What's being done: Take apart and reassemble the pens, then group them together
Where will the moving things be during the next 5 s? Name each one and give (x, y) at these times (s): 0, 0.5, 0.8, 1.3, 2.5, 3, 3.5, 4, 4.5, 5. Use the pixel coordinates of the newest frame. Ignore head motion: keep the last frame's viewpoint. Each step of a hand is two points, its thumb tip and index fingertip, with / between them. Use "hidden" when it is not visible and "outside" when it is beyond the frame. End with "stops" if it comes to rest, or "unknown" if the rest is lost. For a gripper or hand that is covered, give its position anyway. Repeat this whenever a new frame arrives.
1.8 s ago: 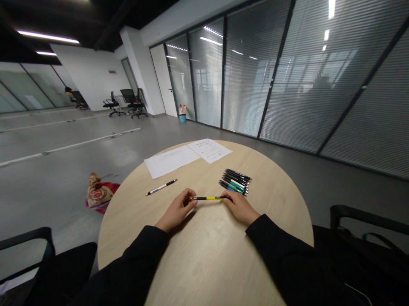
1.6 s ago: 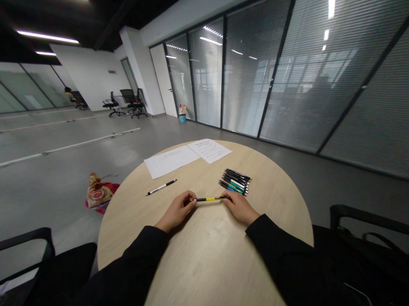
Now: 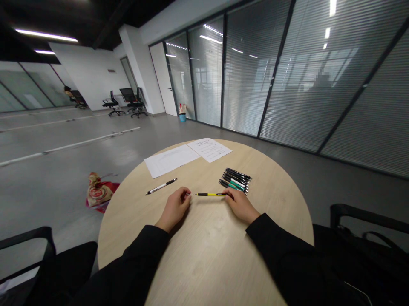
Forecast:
thin pen ink refill: hidden hidden hidden hidden (193, 190) (202, 196) (205, 198) (209, 196) (209, 199) (209, 202)
left hand: (190, 197)/(191, 196) (190, 200)/(194, 200) (192, 200)/(194, 197) (193, 196)/(193, 199) (185, 189)/(184, 194) (193, 193)/(191, 198) (196, 195)/(193, 200) (189, 191)/(187, 196) (189, 197)/(188, 199) (184, 198)/(188, 198)

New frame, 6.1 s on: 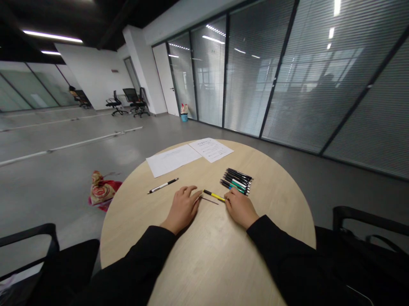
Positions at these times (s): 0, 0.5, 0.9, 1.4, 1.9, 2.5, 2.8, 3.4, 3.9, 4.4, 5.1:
yellow and black pen: (216, 196) (217, 196) (217, 196) (221, 188) (222, 188) (222, 189) (218, 194) (215, 195) (215, 195) (214, 197) (216, 193)
thin pen ink refill: (210, 201) (210, 201) (210, 204) (201, 187) (195, 187) (196, 187) (198, 192) (198, 192) hidden hidden hidden
left hand: (198, 200)/(203, 193) (202, 202)/(202, 204) (201, 203)/(201, 205) (191, 195)/(195, 193) (187, 194)/(191, 191) (185, 193)/(192, 191) (186, 193)/(192, 192) (193, 197)/(196, 194) (196, 195)/(197, 197) (197, 196)/(199, 199) (188, 197)/(196, 194)
right hand: (226, 199)/(225, 201) (227, 200)/(227, 202) (228, 199)/(227, 201) (231, 194)/(228, 194) (231, 194)/(229, 194) (233, 194)/(229, 193) (231, 195)/(227, 196) (227, 197)/(223, 197) stops

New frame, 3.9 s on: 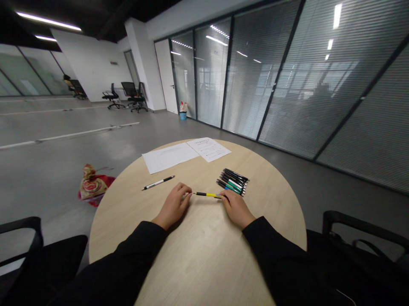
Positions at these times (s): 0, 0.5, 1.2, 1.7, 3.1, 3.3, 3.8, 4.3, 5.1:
left hand: (191, 194)/(192, 196) (193, 195)/(194, 198) (183, 195)/(191, 192) (184, 196)/(189, 197) (187, 194)/(189, 193) (188, 194)/(189, 193) (189, 194)/(191, 194) (191, 197)/(193, 197) (193, 196)/(194, 198)

